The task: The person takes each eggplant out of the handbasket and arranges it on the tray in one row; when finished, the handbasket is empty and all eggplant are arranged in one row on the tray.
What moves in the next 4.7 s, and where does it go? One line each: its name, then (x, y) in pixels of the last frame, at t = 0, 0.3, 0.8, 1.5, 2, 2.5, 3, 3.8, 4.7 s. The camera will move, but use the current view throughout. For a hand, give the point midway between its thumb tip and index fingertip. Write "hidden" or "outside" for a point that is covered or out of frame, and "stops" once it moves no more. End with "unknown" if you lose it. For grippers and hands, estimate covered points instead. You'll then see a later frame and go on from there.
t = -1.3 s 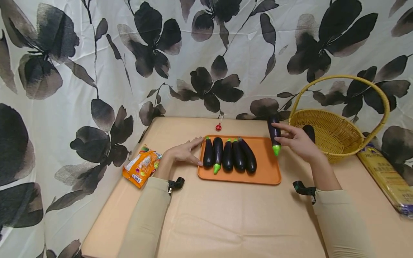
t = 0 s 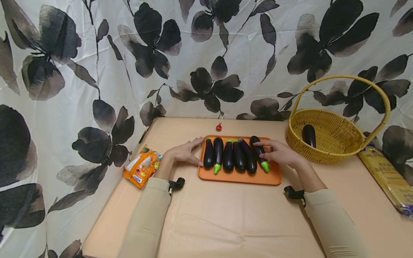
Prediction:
right hand: (257, 151) (256, 152) (255, 152) (256, 148) (264, 135) (281, 126) (294, 123) (308, 123) (310, 128)

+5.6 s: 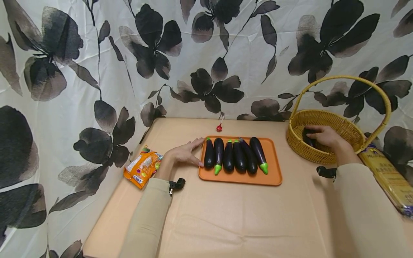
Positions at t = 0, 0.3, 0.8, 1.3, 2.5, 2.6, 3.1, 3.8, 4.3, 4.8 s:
dark purple eggplant with green stem: (310, 138) (310, 137) (311, 130) (310, 123) (291, 128) (288, 131) (282, 138) (275, 146) (271, 160) (272, 165)
right hand: (307, 130) (309, 129) (310, 122) (313, 111) (295, 118) (292, 120) (283, 127) (274, 138) (271, 145) (271, 148)

